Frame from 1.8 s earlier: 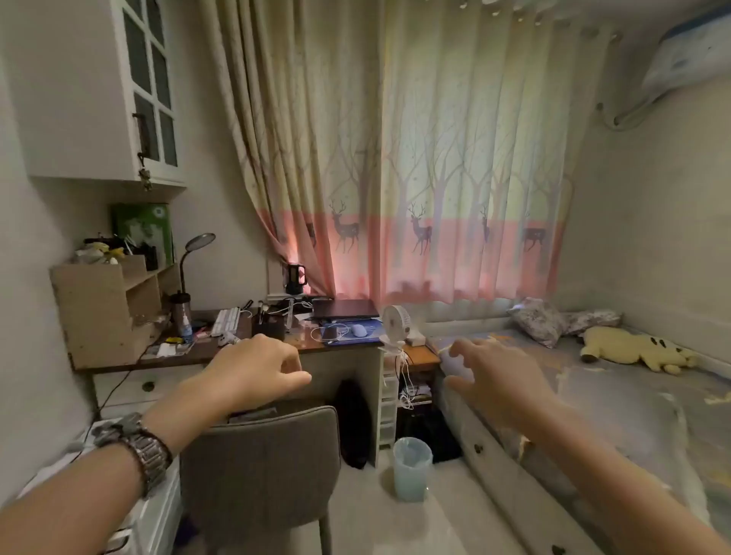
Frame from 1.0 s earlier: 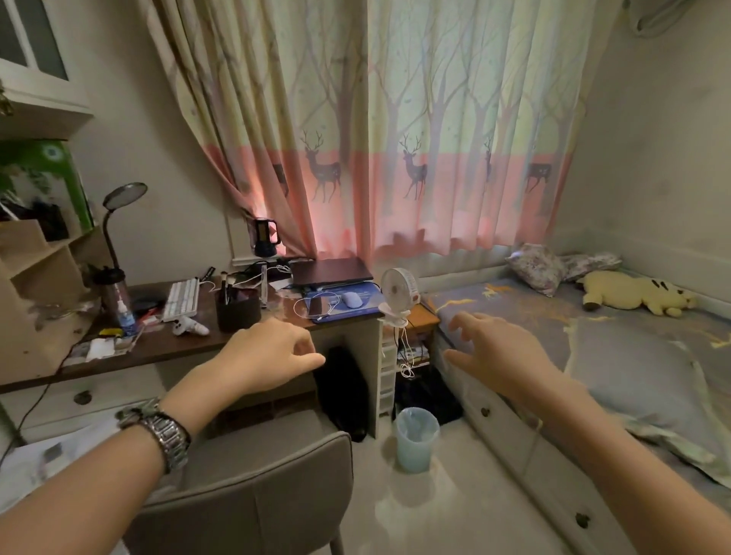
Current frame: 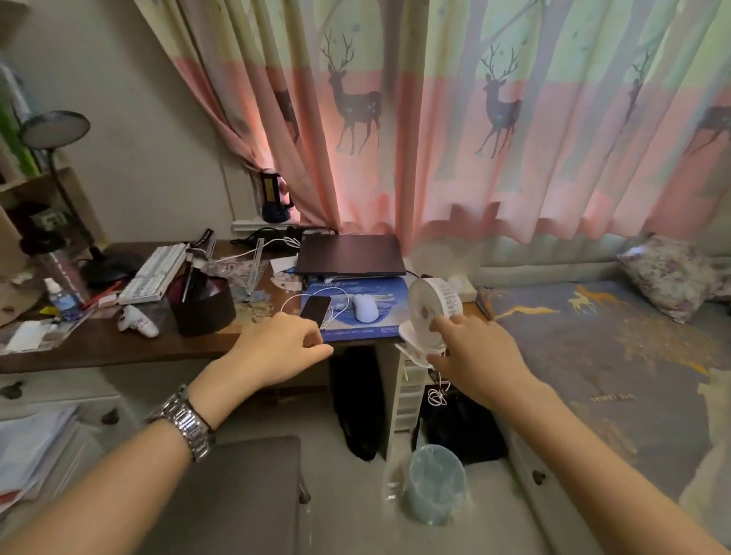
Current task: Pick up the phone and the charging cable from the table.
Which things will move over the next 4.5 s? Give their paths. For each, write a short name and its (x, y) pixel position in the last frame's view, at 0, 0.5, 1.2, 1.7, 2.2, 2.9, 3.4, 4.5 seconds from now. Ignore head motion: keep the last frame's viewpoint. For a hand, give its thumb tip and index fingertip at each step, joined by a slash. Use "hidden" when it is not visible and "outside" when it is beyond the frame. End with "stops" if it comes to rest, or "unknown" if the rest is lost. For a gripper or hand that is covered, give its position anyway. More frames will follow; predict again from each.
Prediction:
black smartphone: (314, 310) (314, 310) (314, 310) (319, 306) (318, 302) (334, 298) (356, 294) (360, 292)
left hand: (336, 344)/(323, 343) (313, 317)/(302, 320) (322, 300)/(303, 291) (329, 309)/(306, 294) (331, 304)/(307, 292) (342, 300)/(322, 285) (329, 302)/(317, 294) (328, 320)/(327, 307)
right hand: (423, 343)/(428, 320) (371, 313)/(376, 300) (344, 294)/(348, 286) (335, 299)/(339, 291) (330, 298)/(333, 291) (339, 302)/(342, 288) (364, 291)/(364, 275) (367, 289)/(369, 273)

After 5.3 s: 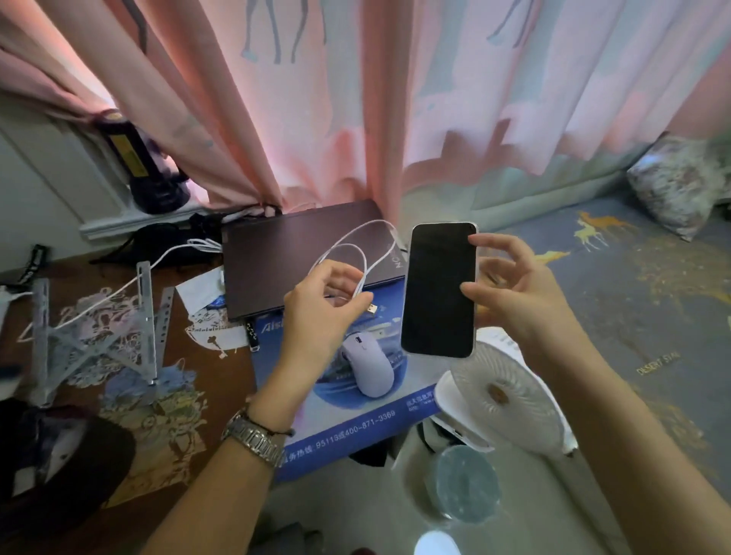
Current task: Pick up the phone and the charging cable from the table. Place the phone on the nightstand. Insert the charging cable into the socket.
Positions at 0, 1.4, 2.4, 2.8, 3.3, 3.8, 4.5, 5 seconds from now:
black smartphone: (440, 289) outside (514, 273) (484, 284) (472, 288) stops
white charging cable: (358, 255) (625, 279) (492, 288) (477, 300) (477, 298) (477, 299) (499, 293) (507, 299)
left hand: (370, 296)/(362, 280) (670, 302)/(656, 291) (510, 288)/(502, 285) (492, 299)/(486, 298) (491, 298)/(484, 297) (492, 299)/(485, 297) (502, 283)/(494, 283) (509, 285)/(502, 286)
right hand: (464, 291)/(464, 243) outside (522, 269)/(516, 253) (490, 281)/(485, 267) (480, 283)/(472, 272) (480, 283)/(474, 274) (517, 288)/(510, 283) (521, 284)/(518, 284)

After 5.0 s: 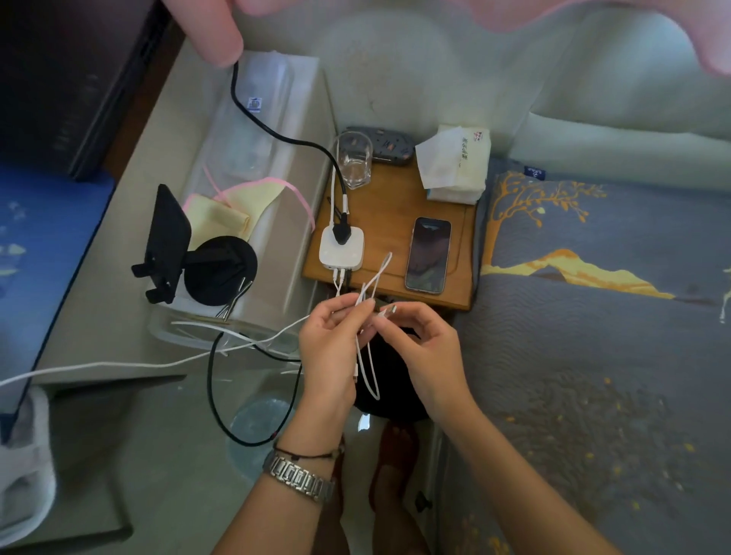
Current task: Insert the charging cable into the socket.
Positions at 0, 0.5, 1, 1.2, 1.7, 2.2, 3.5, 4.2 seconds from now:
white charging cable: (368, 320) (372, 336) (361, 323) (355, 323) (343, 330) (333, 333) (335, 323) (327, 325)
white square power socket: (342, 248) (342, 248) (342, 248) (342, 248) (342, 248) (342, 248) (358, 242) (357, 243)
left hand: (370, 302)/(361, 295) (355, 338)/(353, 331) (347, 330)/(346, 316) (339, 301)/(339, 287) (326, 270)/(330, 258) (323, 257)/(319, 240) (346, 246)/(337, 236) (346, 246)/(338, 232)
right hand: (378, 318)/(381, 312) (399, 296)/(399, 286) (391, 302)/(390, 286) (386, 292)/(384, 284) (353, 291)/(351, 289) (335, 283)/(334, 284) (353, 270)/(351, 273) (352, 270)/(349, 272)

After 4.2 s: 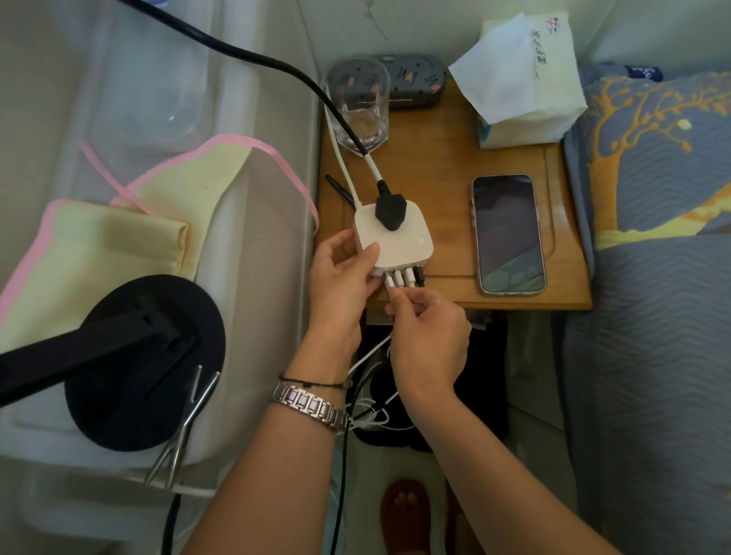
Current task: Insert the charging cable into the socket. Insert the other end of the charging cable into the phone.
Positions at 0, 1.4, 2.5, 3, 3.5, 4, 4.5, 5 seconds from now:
white charging cable: (375, 383) (384, 379) (435, 365) (458, 350) (461, 366) (426, 332) stops
white square power socket: (393, 237) (388, 237) (385, 237) (374, 243) stops
left hand: (377, 245)/(358, 225) (365, 247)/(350, 229) (416, 265)/(403, 243) (448, 360)/(452, 349) (462, 369)/(466, 374) (465, 419)/(463, 413) (447, 398)/(447, 394) (438, 405)/(439, 396)
right hand: (396, 283)/(390, 287) (384, 297)/(393, 296) (469, 363)/(470, 365) (494, 358)/(487, 341) (516, 376)/(512, 361) (486, 401)/(492, 394) (469, 379)/(472, 375) (467, 386)/(468, 381)

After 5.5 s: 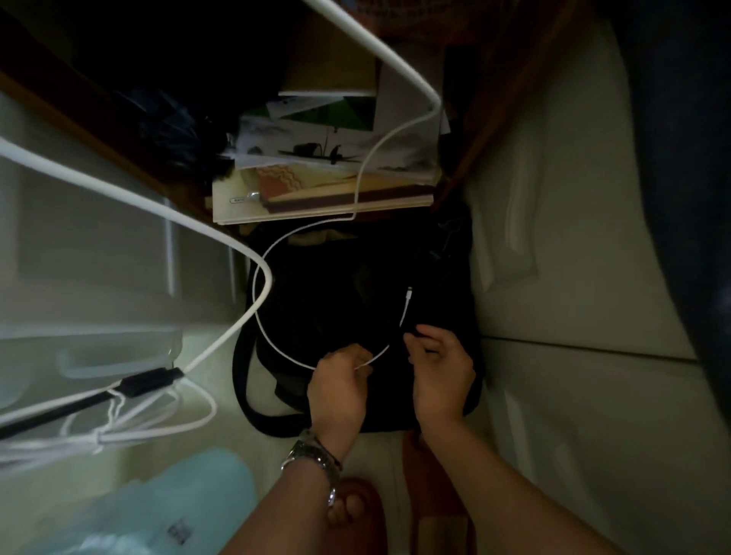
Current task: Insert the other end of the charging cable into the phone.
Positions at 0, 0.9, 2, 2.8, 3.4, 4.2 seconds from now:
white charging cable: (320, 223) (300, 264) hidden hidden hidden hidden
left hand: (363, 363)/(373, 355) (359, 427)/(356, 412) unknown
right hand: (409, 334)/(416, 328) (381, 316)/(384, 307) unknown

